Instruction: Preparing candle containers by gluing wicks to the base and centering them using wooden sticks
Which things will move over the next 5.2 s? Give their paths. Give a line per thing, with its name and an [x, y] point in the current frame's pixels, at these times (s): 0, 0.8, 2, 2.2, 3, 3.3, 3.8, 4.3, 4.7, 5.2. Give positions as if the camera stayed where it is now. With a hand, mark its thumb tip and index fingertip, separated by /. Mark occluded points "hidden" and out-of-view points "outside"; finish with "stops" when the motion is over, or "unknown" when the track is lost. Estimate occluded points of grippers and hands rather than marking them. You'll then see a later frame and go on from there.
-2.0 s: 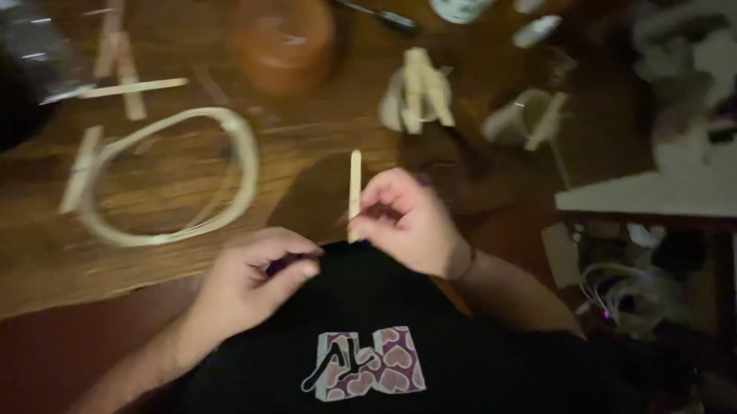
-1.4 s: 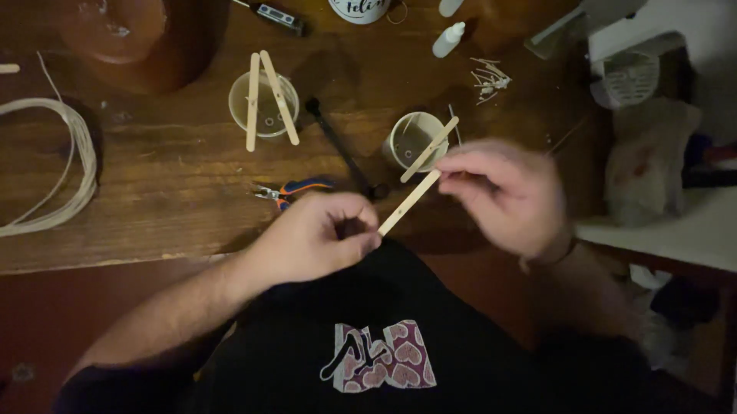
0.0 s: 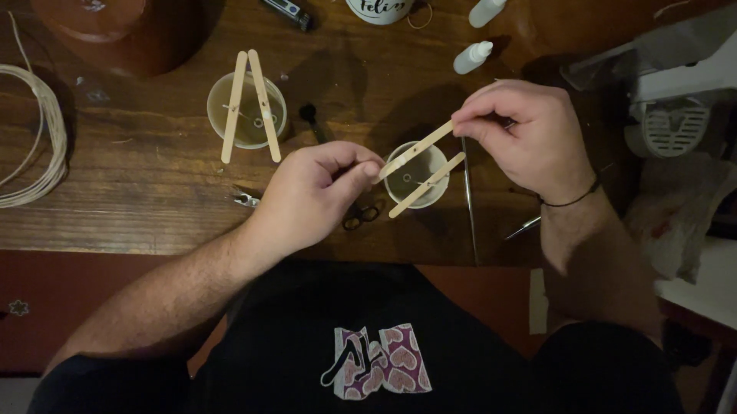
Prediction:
wooden stick with a hole and wax smear: [416, 149] [413, 146] [408, 156] [405, 156] [407, 159] [405, 159] [419, 164] [413, 166] [413, 175] [426, 168]
left hand: [375, 167]/[384, 174] [374, 164]/[387, 168] [410, 162]/[412, 149] [411, 164]/[410, 148] [410, 164]/[410, 151] [410, 166]/[410, 152] [393, 178]/[398, 159] [391, 186]/[397, 178] [391, 188]/[409, 177] [394, 208]/[401, 193]
right hand: [451, 121]/[456, 119] [444, 123]/[448, 118] [447, 147]/[441, 150] [446, 146]/[439, 151] [448, 144]/[440, 149] [448, 145]/[439, 151] [447, 139]/[439, 148] [433, 159]/[420, 154] [447, 154]/[439, 172] [460, 157]/[456, 165]

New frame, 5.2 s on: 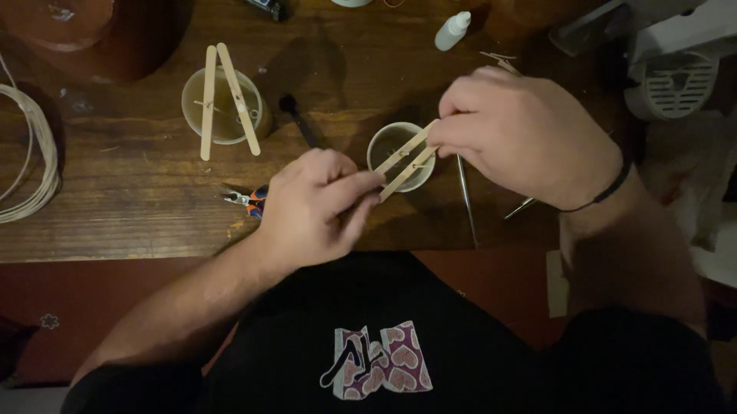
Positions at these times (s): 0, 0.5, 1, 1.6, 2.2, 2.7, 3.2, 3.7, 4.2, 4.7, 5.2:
wooden stick with a hole and wax smear: [405, 149] [394, 156] [375, 148] [363, 144] [362, 141] [366, 140] [364, 141] [368, 139] [383, 136] [397, 155] [478, 104]
left hand: [376, 193]/[382, 177] [369, 202]/[372, 185] [365, 185]/[367, 172] [362, 177]/[361, 173] [364, 180]/[362, 173] [369, 181]/[367, 173] [367, 180]/[364, 175] [367, 180]/[366, 171] [377, 190]/[365, 162] [384, 146]/[396, 138] [395, 155]/[403, 146]
right hand: [441, 136]/[436, 144] [432, 137]/[424, 132] [416, 128]/[415, 130] [401, 133]/[402, 148] [398, 137]/[400, 145] [397, 135]/[400, 145] [397, 135]/[399, 147] [406, 140]/[398, 131] [459, 131]/[454, 109] [429, 111]/[422, 110] [540, 79]/[544, 67]

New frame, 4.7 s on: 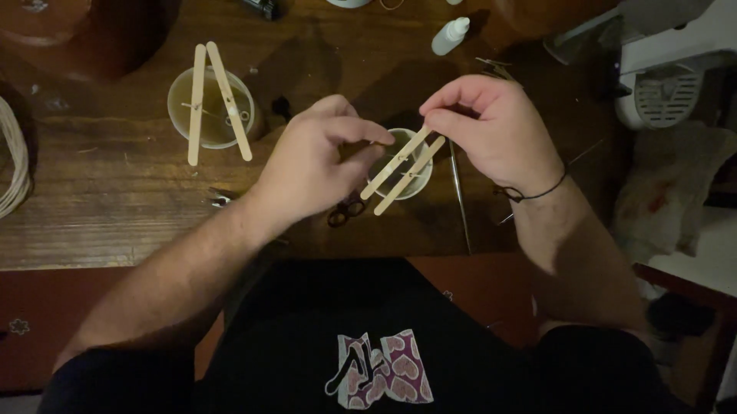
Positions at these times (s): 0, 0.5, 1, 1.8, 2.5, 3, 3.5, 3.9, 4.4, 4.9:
wooden stick with a hole and wax smear: [397, 160] [482, 110] [502, 152] [485, 152] stops
metal straw: [458, 190] [458, 190] [458, 190] [433, 157] [555, 175] [530, 165] [532, 164] [504, 125] [522, 127] [538, 165]
left hand: [381, 149]/[393, 141] [392, 158]/[401, 149] [352, 167]/[362, 143] [266, 264]/[277, 250] [251, 254]/[260, 243] [251, 256]/[260, 244] [250, 254]/[260, 244] [334, 223]/[336, 205] [400, 182]/[402, 156] [436, 213]/[426, 219]
right hand: [427, 114]/[421, 113] [540, 85]/[544, 73] [526, 164]/[539, 157] [447, 210]/[459, 203] [532, 185]/[556, 169] [469, 161]/[485, 156] [469, 155]/[479, 151] [530, 113]/[520, 114] [529, 122]/[515, 121] [547, 156]/[537, 151]

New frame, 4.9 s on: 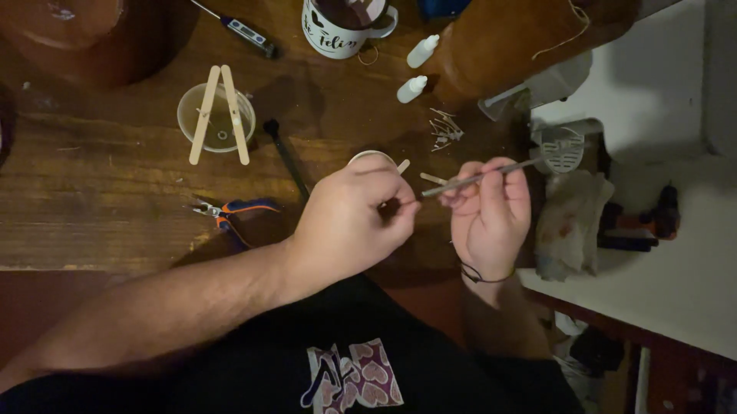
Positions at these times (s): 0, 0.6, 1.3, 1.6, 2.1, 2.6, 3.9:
white paper cup: [371, 159] [371, 159] [371, 159] [371, 159] [371, 175] stops
metal straw: [484, 176] [513, 204] [514, 159] [505, 160] [481, 149] [396, 126] [408, 143]
white wick with metal tab: hidden [367, 154] [373, 171] [373, 172] [369, 167] [354, 156] [365, 169]
left hand: [410, 206]/[403, 209] [354, 180]/[352, 161] [364, 171]/[369, 172] [365, 172]/[370, 171] [349, 189]/[362, 147] [355, 203]/[358, 133] [361, 197]/[357, 122]
right hand: [488, 172]/[481, 169] [522, 196]/[521, 172] [503, 160]/[484, 160] [497, 160]/[479, 160] [457, 153]/[442, 157] [381, 156]/[376, 151] [380, 167]/[382, 155]

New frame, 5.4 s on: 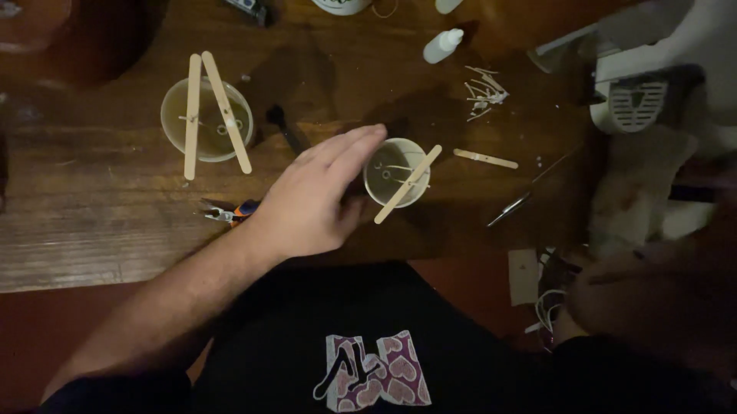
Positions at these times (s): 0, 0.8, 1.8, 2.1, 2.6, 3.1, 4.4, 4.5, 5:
wooden stick with a hole and wax smear: [486, 159] [490, 162] [410, 167] [404, 172] [401, 176] [399, 172] [398, 165] stops
left hand: [352, 203]/[381, 132] [347, 193]/[355, 172] [400, 170]/[401, 162] [400, 170]/[402, 164] [403, 172]/[401, 164] [403, 172]/[402, 166] [321, 246]/[324, 215] [308, 258]/[311, 234] [268, 310]/[270, 295]

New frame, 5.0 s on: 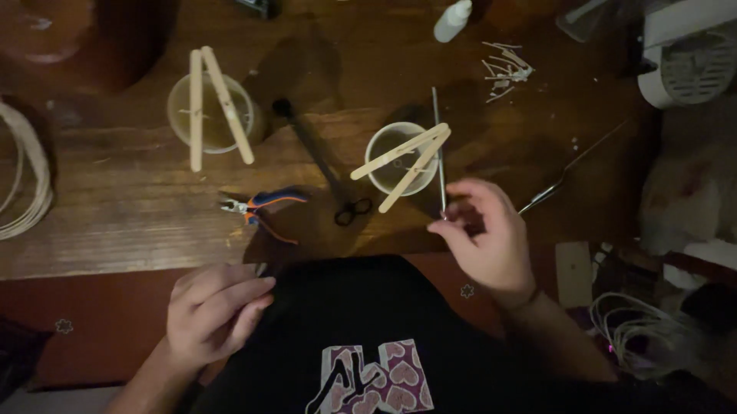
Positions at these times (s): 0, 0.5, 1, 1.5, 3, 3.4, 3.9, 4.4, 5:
wooden stick with a hole and wax smear: [398, 151] [391, 142] [341, 124] [261, 157] [288, 43] [285, 43] [281, 43] stops
wooden stick with a hole: [415, 170] [407, 161] [363, 130] [291, 162] [319, 49] [316, 47] [313, 45] stops
white paper cup: [402, 159] [393, 148] [354, 127] [295, 158] [324, 42] [260, 68] stops
translucent plastic cup: [212, 113] [212, 113] [213, 127] [154, 152] [199, 47] [194, 51] [194, 51] [194, 51] [199, 55]
wooden stick with a hole: [196, 110] [196, 110] [197, 126] [132, 152] [172, 48] [164, 51] [164, 51] [164, 51] hidden
wooden stick with a hole and wax smear: [228, 105] [228, 105] [227, 123] [165, 154] [192, 61] [175, 60] [175, 60] [175, 60] [187, 60]
left hand: [268, 299]/[270, 284] [202, 199]/[136, 147] [218, 164]/[180, 82] [162, 181]/[128, 104] [179, 118]/[131, 38] [135, 231]/[130, 199] [135, 230]/[132, 203] [112, 136]/[32, 61] [155, 64]/outside
right hand: [433, 224]/[449, 191] [369, 188]/[416, 139] [329, 165]/[366, 103] [278, 182]/[299, 115] [311, 97]/[328, 34] [212, 79]/[177, 21] [199, 62]/outside [229, 135]/[185, 89] [355, 311]/[363, 296]

